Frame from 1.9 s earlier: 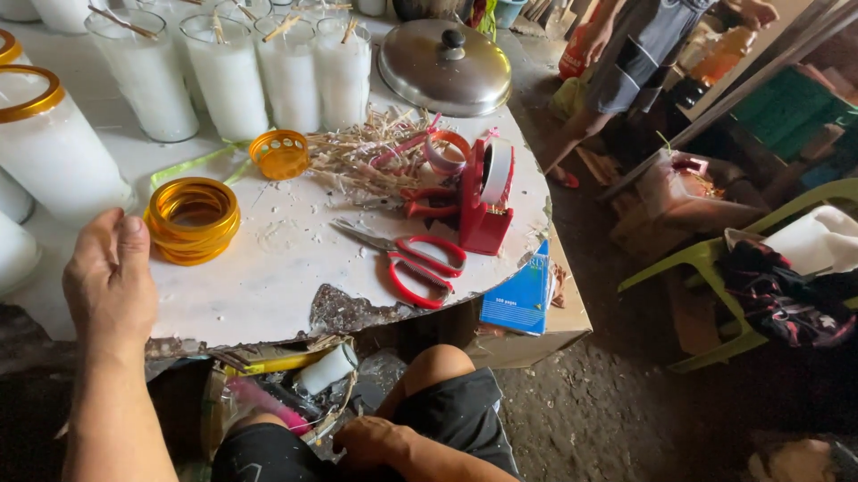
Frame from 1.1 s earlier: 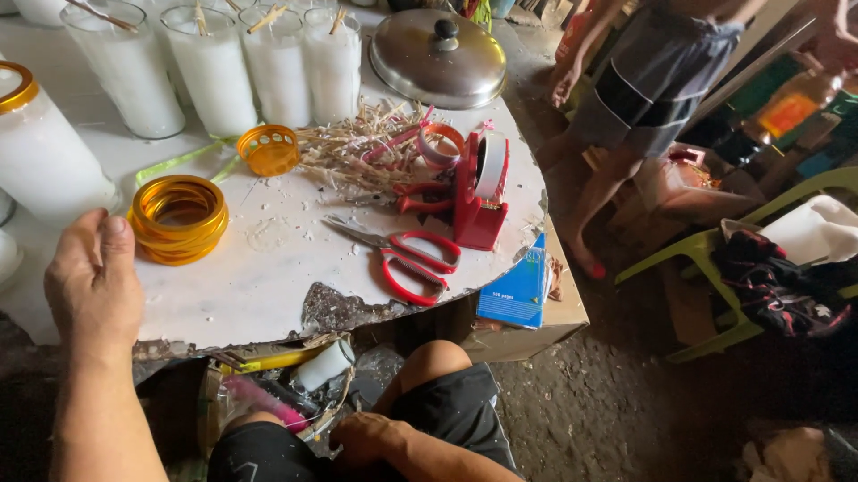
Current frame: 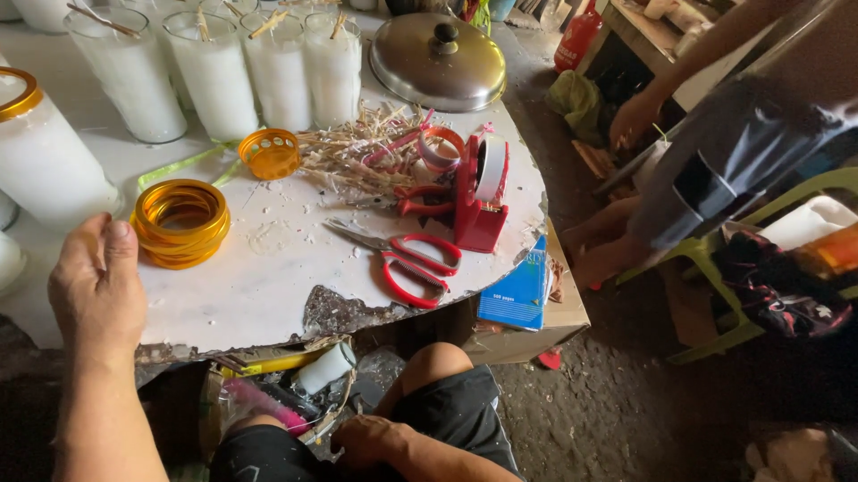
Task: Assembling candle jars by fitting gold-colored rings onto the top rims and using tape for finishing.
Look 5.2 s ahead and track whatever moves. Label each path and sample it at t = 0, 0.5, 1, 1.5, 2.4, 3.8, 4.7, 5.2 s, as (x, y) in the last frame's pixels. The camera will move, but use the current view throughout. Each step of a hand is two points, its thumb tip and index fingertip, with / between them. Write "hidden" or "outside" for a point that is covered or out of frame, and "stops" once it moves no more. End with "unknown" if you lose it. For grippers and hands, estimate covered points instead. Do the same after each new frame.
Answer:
white candle in plain glass jar: (131, 76) (131, 76) (131, 76) (131, 76) (131, 76) (131, 76) (131, 76) (100, 71)
gold ring: hidden hidden hidden hidden hidden (156, 190) (289, 260) (300, 255)
thin wooden wick-holder stick: (103, 20) (103, 20) (103, 20) (103, 20) (103, 20) (103, 20) (103, 20) outside
left hand: (121, 226)/(112, 221) (120, 228)/(113, 223) (120, 226)/(111, 221) (120, 227)/(112, 221) (121, 225)/(118, 224) (119, 229)/(109, 207) (215, 194)/(157, 143) (224, 75)/(190, 56)
right hand: (334, 463)/(329, 451) (336, 466)/(330, 452) (333, 466)/(330, 453) (333, 467)/(330, 454) (334, 466)/(330, 452) (169, 222)/(165, 217) (295, 300)/(297, 285) (317, 281)/(313, 277)

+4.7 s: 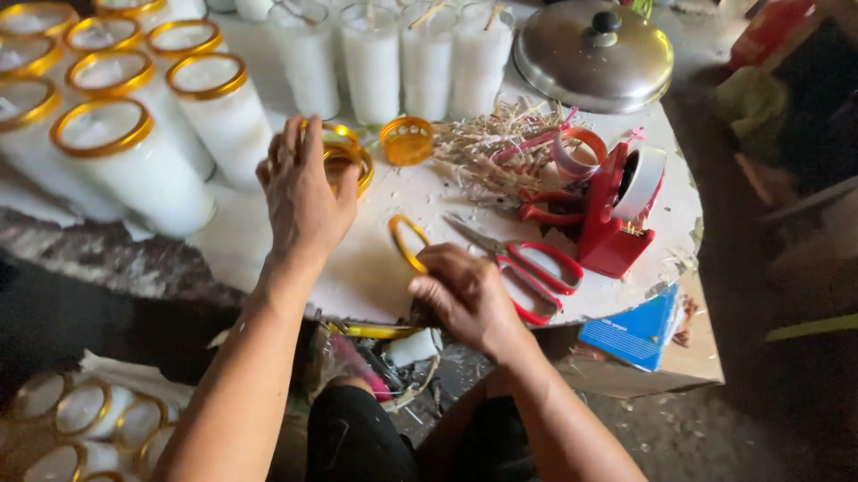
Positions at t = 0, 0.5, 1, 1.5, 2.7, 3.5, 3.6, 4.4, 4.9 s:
white candle in plain glass jar: (308, 60) (284, 53) (352, 20) (362, 219) (394, 227) (400, 228) (405, 225) (397, 224) (397, 225)
gold ring: (410, 244) (403, 250) (402, 244) (489, 168) (526, 162) stops
red-handled scissors: (517, 264) (517, 264) (517, 264) (517, 264) (531, 272) (480, 250) (481, 252) (472, 224) (503, 230)
thin wooden wick-holder stick: (298, 13) outside outside (343, 172) (401, 192) (404, 188) (412, 188) (402, 183) hidden
left hand: (356, 171)/(319, 120) (380, 60)/(355, 41) (351, 20)/outside (355, 226)/(327, 200) (410, 287)/(354, 193) (413, 289)/(361, 203) (417, 290)/(365, 204) (406, 289)/(361, 208) (407, 288)/(363, 208)
right hand: (411, 285)/(414, 270) (434, 272)/(430, 265) (427, 276)/(423, 271) (485, 199)/(484, 173) (505, 295)/(514, 242) (480, 270)/(470, 222) (482, 278)/(472, 225) (484, 241)/(461, 194) (501, 234)/(479, 192)

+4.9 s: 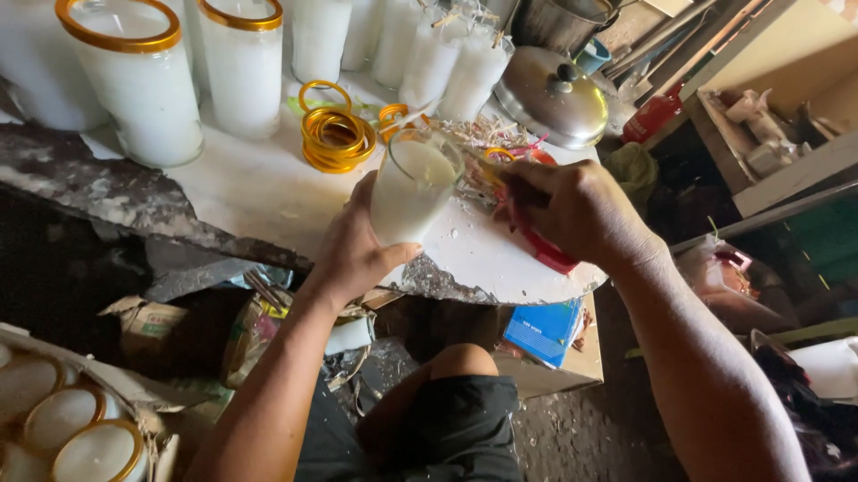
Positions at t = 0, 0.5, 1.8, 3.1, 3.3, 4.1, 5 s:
red-handled scissors: (516, 204) (453, 232) (443, 217) stops
left hand: (421, 243)/(385, 166) (422, 240)/(376, 160) (423, 243)/(388, 181) (430, 235)/(384, 166) stops
right hand: (510, 208)/(499, 170) (447, 236)/(447, 199) (453, 218)/(459, 197) stops

